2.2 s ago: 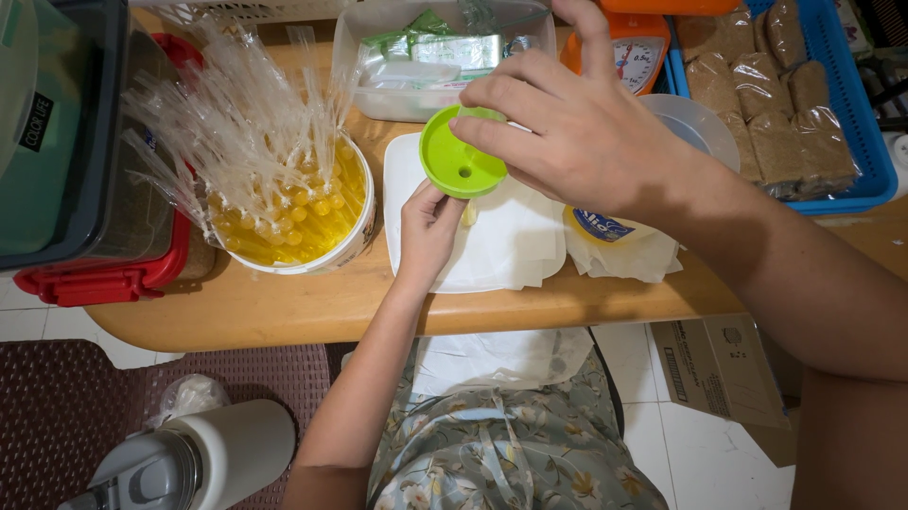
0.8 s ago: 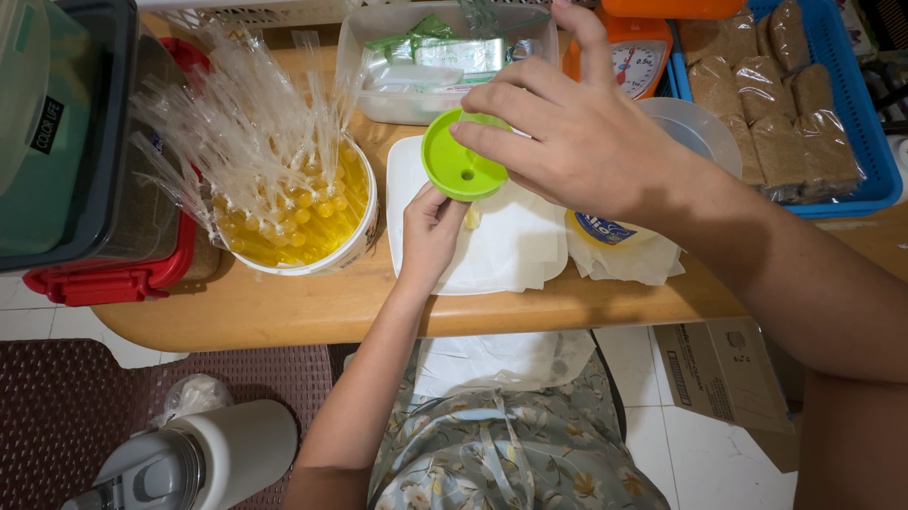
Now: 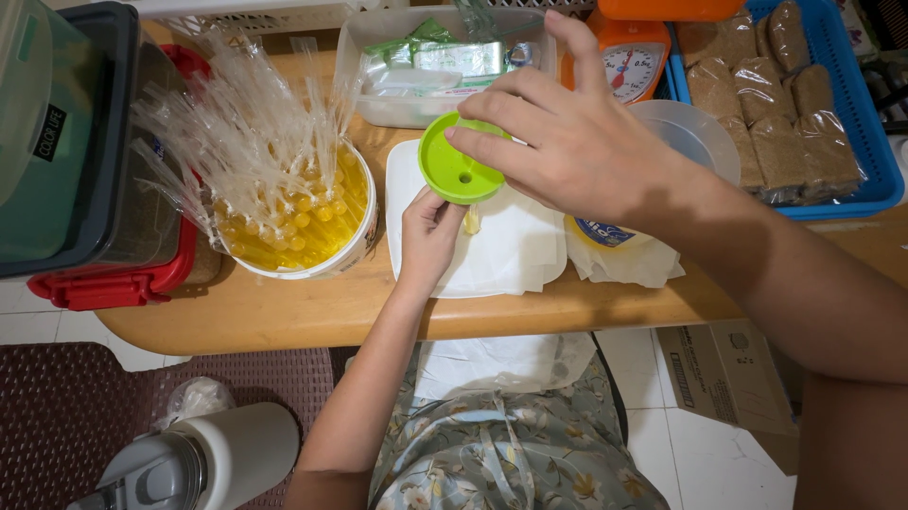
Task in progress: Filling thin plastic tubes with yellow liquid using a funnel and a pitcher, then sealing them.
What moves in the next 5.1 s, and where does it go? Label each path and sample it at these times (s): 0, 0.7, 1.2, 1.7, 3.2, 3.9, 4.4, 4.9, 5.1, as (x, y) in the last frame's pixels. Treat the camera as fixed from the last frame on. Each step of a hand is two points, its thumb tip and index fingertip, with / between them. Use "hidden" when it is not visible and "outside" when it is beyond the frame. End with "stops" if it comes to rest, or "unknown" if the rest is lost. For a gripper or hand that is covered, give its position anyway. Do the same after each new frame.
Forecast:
small clear measuring cup: (482, 137) (487, 138) (487, 135) hidden hidden hidden (534, 123) (518, 204) (511, 193)
left hand: (465, 194)/(470, 200) (465, 194)/(470, 196) (465, 194)/(468, 203) (465, 194)/(470, 192) (466, 195)/(469, 197) (462, 197)/(467, 194) (463, 199)/(463, 212) (458, 195)/(465, 182) (463, 187)/(470, 173)
right hand: (482, 123)/(461, 130) (486, 124)/(465, 132) (488, 121)/(463, 129) (484, 121)/(457, 125) (499, 138)/(455, 138) (514, 125)/(460, 123) (526, 130)/(522, 76) (514, 217)/(528, 183) (503, 205)/(516, 179)

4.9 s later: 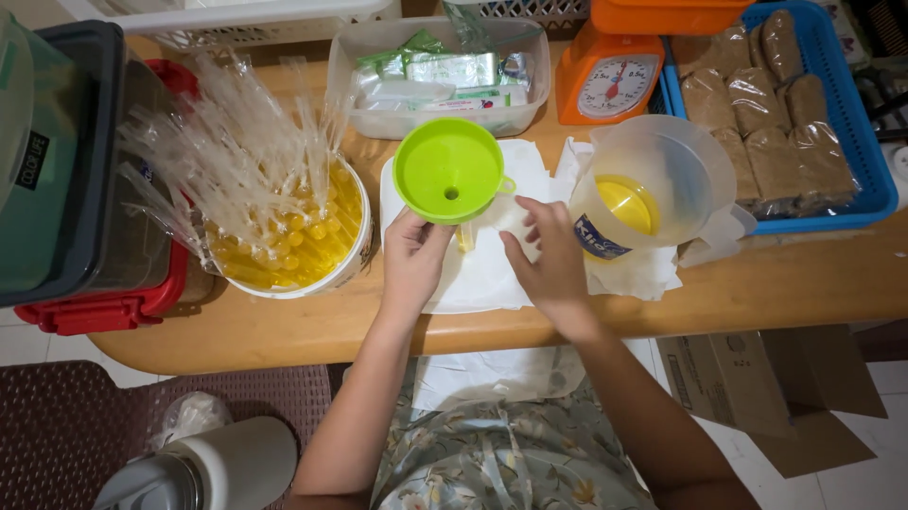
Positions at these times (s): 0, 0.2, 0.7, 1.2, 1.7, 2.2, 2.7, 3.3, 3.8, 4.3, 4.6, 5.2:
green plastic funnel: (448, 173) (452, 165) (459, 154) (469, 157) (489, 147) (504, 155) (491, 145) (494, 139) (488, 144) (503, 151) (494, 141) (494, 101)
thin clear plastic tube with yellow liquid: (464, 237) (464, 239) (467, 243) (476, 238) (474, 248) (481, 243) (480, 253) (486, 262) (477, 257) (485, 247) (482, 256) (464, 258)
small clear measuring cup: (511, 221) (504, 209) hidden hidden hidden hidden hidden hidden hidden hidden hidden (505, 193)
left hand: (450, 213)/(457, 200) (455, 209)/(462, 194) (459, 205)/(473, 188) (461, 202)/(481, 198) (475, 201)/(491, 224) (482, 213)/(495, 225) (471, 210)/(482, 237) (470, 211)/(486, 238) (468, 209)/(484, 236) (481, 220)/(494, 232) (477, 219)/(491, 242) (439, 204)/(463, 227)
right hand: (507, 234)/(521, 200) (496, 221)/(509, 195) (500, 215)/(514, 193) (512, 222)/(521, 178) (566, 150)/(556, 141) (539, 193)/(528, 186) (541, 149)/(537, 151) (554, 121)/(545, 115) (551, 142)/(543, 138) (553, 177)/(536, 177) (549, 113)/(543, 115) (546, 127)/(540, 128)

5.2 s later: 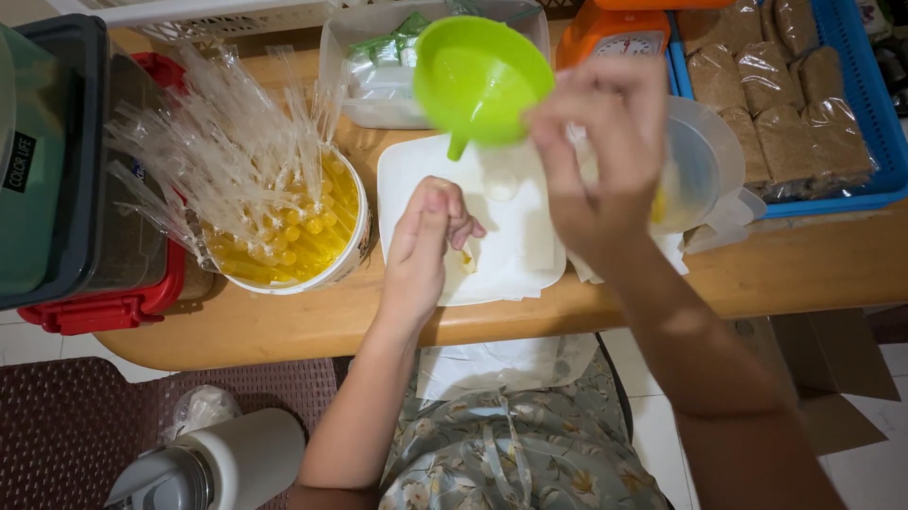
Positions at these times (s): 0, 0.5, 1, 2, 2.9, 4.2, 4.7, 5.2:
green plastic funnel: (480, 85) (457, 156) (429, 168) stops
thin clear plastic tube with yellow liquid: (463, 251) (446, 245) (455, 238) (463, 235) (464, 239) (476, 235) (475, 231) (485, 239)
left hand: (435, 195)/(461, 218) (410, 200)/(453, 209) (419, 190)/(459, 200) (437, 187)/(471, 202) (441, 190)/(475, 205) (475, 228)/(457, 160) (475, 207)/(477, 198) (473, 209)/(460, 163)
right hand: (544, 111)/(537, 113) (479, 149)/(481, 148) (505, 206)/(496, 171) (520, 374)/(540, 339) (538, 356)/(548, 334) (488, 206)/(476, 211) (489, 211)/(480, 201) (486, 213)/(475, 216)

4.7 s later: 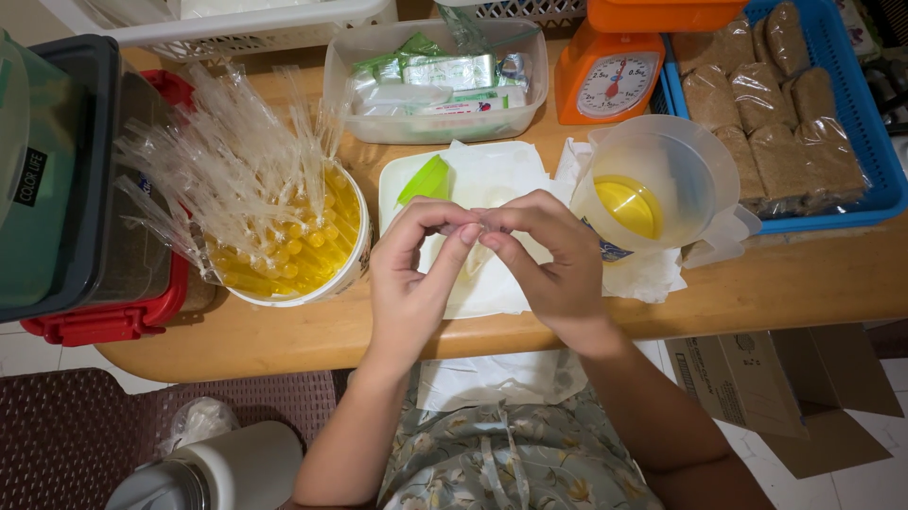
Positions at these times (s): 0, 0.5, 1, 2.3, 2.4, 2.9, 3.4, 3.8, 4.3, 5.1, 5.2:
thin clear plastic tube with yellow liquid: (474, 249) (483, 257) (476, 244) (475, 260) (475, 264) (480, 257) (488, 266) (488, 267) (489, 260) (488, 268) (485, 268)
left hand: (474, 226)/(476, 217) (472, 229)/(459, 184) (472, 227)/(496, 239) (467, 229)/(486, 253) (469, 230)/(488, 254) (468, 229)/(499, 213) (478, 237)/(497, 250) (481, 250)/(500, 266) (484, 237)/(500, 245) (484, 240)/(494, 266) (478, 235)/(488, 260)
right hand: (488, 229)/(479, 220) (485, 232)/(475, 234) (480, 223)/(468, 215) (479, 228)/(471, 173) (474, 221)/(464, 178) (472, 222)/(447, 224) (485, 207)/(467, 218) (489, 216)/(469, 225) (477, 223)/(458, 226) (515, 216)/(497, 126) (524, 223)/(517, 123)

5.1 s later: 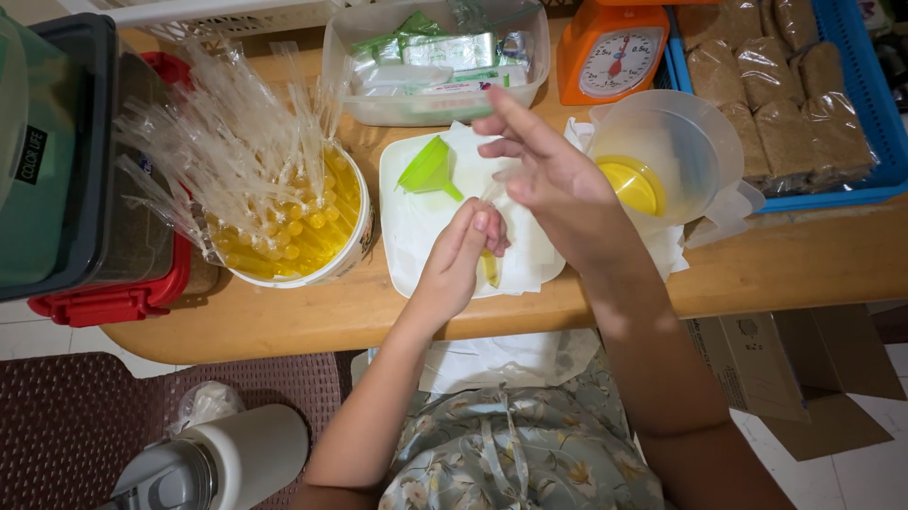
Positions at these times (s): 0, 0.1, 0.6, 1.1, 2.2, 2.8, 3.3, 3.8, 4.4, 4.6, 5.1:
thin clear plastic tube with yellow liquid: (487, 244) (483, 244) (480, 244) (484, 238) (484, 233) (489, 239) (494, 225) (496, 221) (495, 219) (492, 221) (485, 249)
left hand: (482, 215)/(492, 242) (476, 210)/(487, 236) (471, 215)/(491, 239) (477, 232)/(498, 193) (480, 231)/(497, 242) (497, 219)/(497, 226) (499, 232)/(509, 227) (499, 234)/(506, 230) (500, 235)/(512, 228) (496, 238)/(507, 230) (490, 221)/(523, 217)
right hand: (512, 186)/(495, 97) (521, 194)/(515, 95) (497, 197)/(477, 160) (478, 201)/(459, 202) (491, 184)/(471, 193) (481, 187)/(462, 194) (491, 189)/(474, 196) (495, 180)/(480, 195) (499, 178)/(484, 193) (498, 183)/(483, 195) (488, 197)/(468, 208)

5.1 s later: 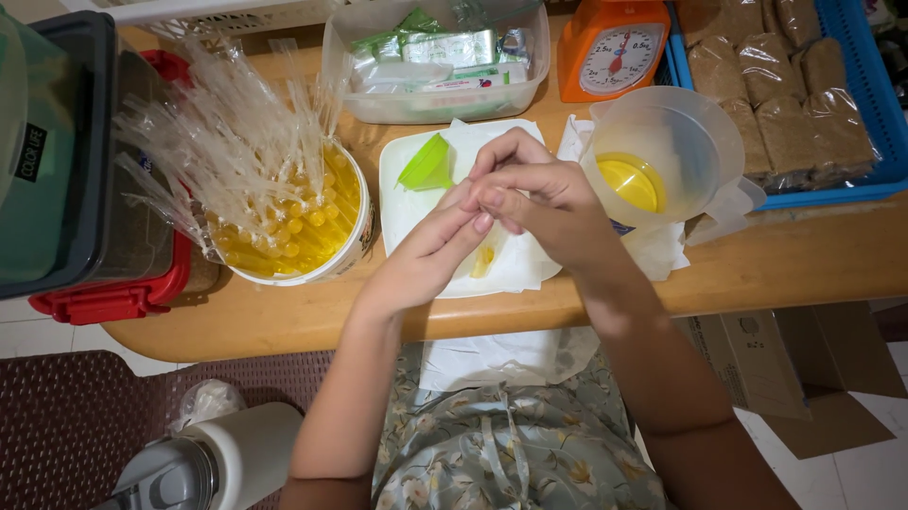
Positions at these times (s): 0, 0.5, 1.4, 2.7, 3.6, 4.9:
thin clear plastic tube with yellow liquid: (485, 244) (497, 227) (491, 226) (470, 221) (475, 217) (483, 216)
left hand: (490, 216)/(523, 212) (496, 215)/(510, 238) (492, 205)/(510, 219) (461, 199)/(480, 224) (485, 197)/(506, 179) (485, 200)/(503, 208)
right hand: (488, 191)/(467, 203) (504, 176)/(483, 185) (490, 184)/(470, 183) (507, 165)/(482, 130) (473, 181)/(458, 195) (484, 175)/(466, 199)

